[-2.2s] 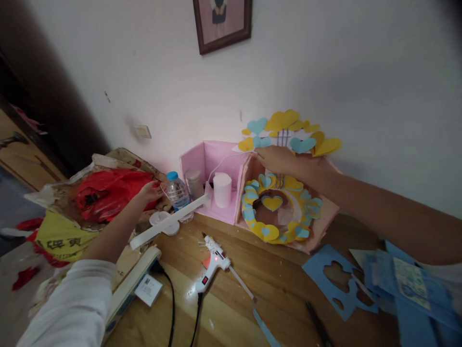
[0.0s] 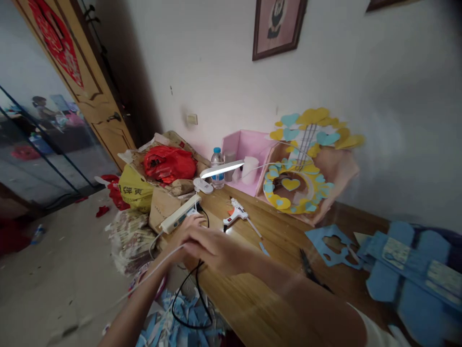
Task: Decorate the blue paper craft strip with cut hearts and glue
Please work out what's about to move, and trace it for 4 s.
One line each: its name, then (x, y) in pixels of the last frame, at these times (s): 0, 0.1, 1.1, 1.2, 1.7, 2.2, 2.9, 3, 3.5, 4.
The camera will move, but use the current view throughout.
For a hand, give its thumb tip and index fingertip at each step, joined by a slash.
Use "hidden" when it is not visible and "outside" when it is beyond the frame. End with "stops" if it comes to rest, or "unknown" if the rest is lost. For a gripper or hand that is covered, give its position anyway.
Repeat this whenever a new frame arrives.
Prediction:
white charging cable: (172, 253) (183, 245) (227, 230) (229, 229) (231, 231) (210, 209) (231, 221) (231, 221) (222, 220) (225, 238)
right hand: (183, 248)/(178, 252) (202, 238)/(197, 245) unknown

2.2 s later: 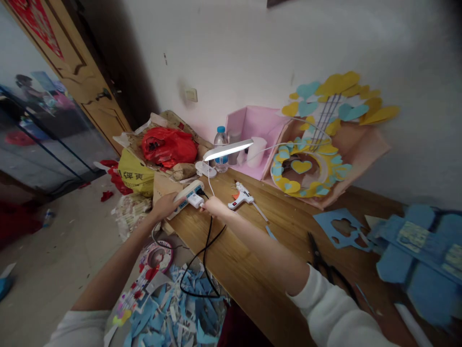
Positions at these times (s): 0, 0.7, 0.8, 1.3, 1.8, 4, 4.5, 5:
white charging cable: (213, 193) (235, 205) (235, 205) (225, 204) (230, 222) (241, 229) stops
left hand: (186, 197)/(182, 200) (186, 197)/(181, 202) (186, 198)/(181, 201) (183, 196)/(178, 201) (201, 170)/(191, 152) unknown
right hand: (198, 206)/(201, 207) (202, 213)/(201, 212) (201, 213)/(200, 211) (197, 212)/(197, 207) (237, 215)/(239, 224) (377, 306)/(368, 293) (356, 303)/(348, 294) (357, 305)/(349, 295)

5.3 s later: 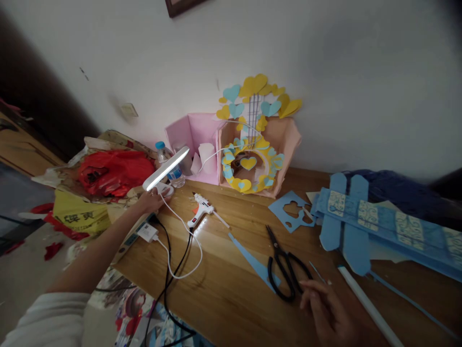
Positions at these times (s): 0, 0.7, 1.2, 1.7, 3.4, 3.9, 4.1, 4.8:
black scissors: (282, 257) (282, 257) (282, 257) (282, 257) (306, 265) (302, 269) (303, 267) (307, 267)
left hand: (167, 201)/(168, 195) (166, 201)/(167, 196) (166, 203)/(169, 196) (166, 204)/(169, 197) (155, 184)/(144, 172) (157, 185)/(142, 178) (151, 183)/(141, 172) (153, 180)/(138, 199)
right hand: (309, 293)/(302, 285) (309, 293)/(300, 286) (309, 295)/(300, 288) (309, 295)/(300, 290) (315, 286)/(311, 274) (310, 292)/(307, 280) (310, 292)/(308, 280) (314, 290)/(311, 278)

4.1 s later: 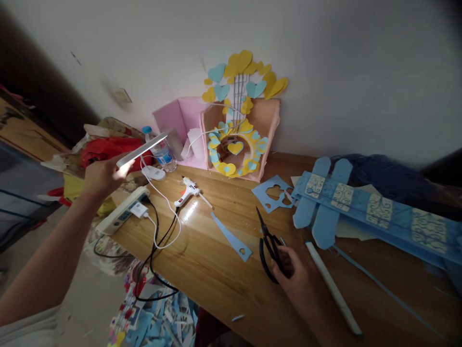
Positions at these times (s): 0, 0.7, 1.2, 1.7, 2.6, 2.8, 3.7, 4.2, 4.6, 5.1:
white LED desk lamp: (142, 151) (141, 153) (151, 164) (173, 148) stops
black scissors: (269, 241) (273, 241) (273, 240) (328, 273) (389, 288) (384, 289) stops
tapered blue paper strip with heart cutout: (232, 238) (232, 238) (232, 238) (232, 238) (236, 245) (253, 248) stops
white marker with teal ends: (334, 288) (334, 288) (334, 288) (334, 288) (334, 288) (329, 283) hidden hidden hidden (322, 275)
white and teal marker cap: hidden hidden hidden hidden hidden hidden (266, 316) (245, 211) (243, 205) (248, 210)
left hand: (133, 165)/(125, 156) (134, 162)/(122, 180) (148, 170)/(136, 182) (195, 222)/(188, 198) (248, 268)/(255, 244) (271, 284)/(271, 249) (271, 320)/(257, 317) (249, 213)/(242, 211) (256, 228)/(254, 226) (248, 213)/(245, 212)
right hand: (272, 260)/(273, 251) (274, 258)/(276, 250) (274, 257)/(277, 250) (326, 284)/(309, 276) (402, 305)/(393, 292) (344, 281)/(317, 272) unknown

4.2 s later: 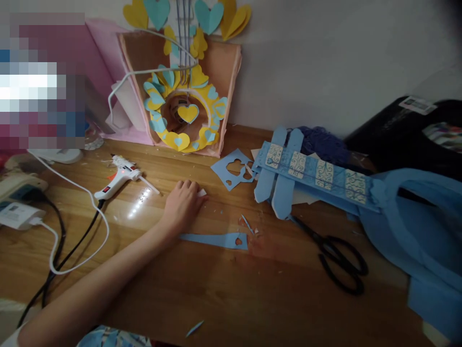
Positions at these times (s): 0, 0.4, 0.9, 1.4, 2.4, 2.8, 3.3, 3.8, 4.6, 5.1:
tapered blue paper strip with heart cutout: (215, 240) (215, 240) (215, 240) (215, 240) (215, 240) (215, 240) (213, 241) (226, 259) (228, 248) (228, 248)
white marker with teal ends: hidden hidden (282, 249) (276, 252) (317, 245) (313, 263) (285, 258) (316, 277) (277, 340) outside
white and teal marker cap: (201, 193) (197, 185) (203, 191) (236, 236) hidden hidden hidden hidden hidden hidden
white and teal marker cap: hidden hidden hidden hidden hidden hidden hidden hidden (269, 338) (208, 180)
left hand: (206, 194)/(198, 194) (213, 212)/(211, 209) (204, 195)/(201, 195) (233, 239)/(241, 235) (198, 323)/(198, 322) (190, 211)/(194, 211) (219, 250)/(217, 252) (228, 240)/(228, 247) (244, 332)/(242, 340) (211, 189)/(211, 184)

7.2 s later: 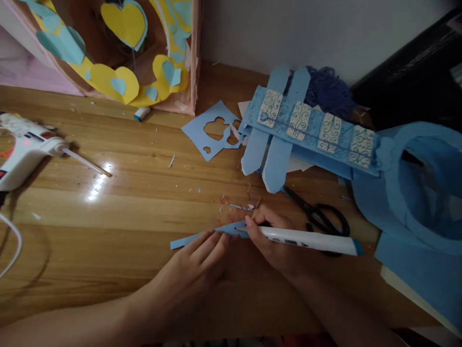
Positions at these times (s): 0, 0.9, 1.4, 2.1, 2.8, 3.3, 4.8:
white marker with teal ends: (305, 239) (302, 238) (304, 239) (307, 240) (292, 246) (284, 247) (324, 249)
left hand: (230, 277)/(232, 244) (231, 275)/(235, 242) (232, 275)/(236, 241) (232, 276)/(236, 242) (217, 284)/(225, 258) (210, 283)/(224, 258) (211, 264)/(222, 244)
right hand: (245, 218)/(261, 232) (244, 222)/(261, 236) (246, 218)/(261, 233) (248, 222)/(262, 236) (232, 228)/(244, 238) (227, 232)/(238, 239) (268, 220)/(273, 233)

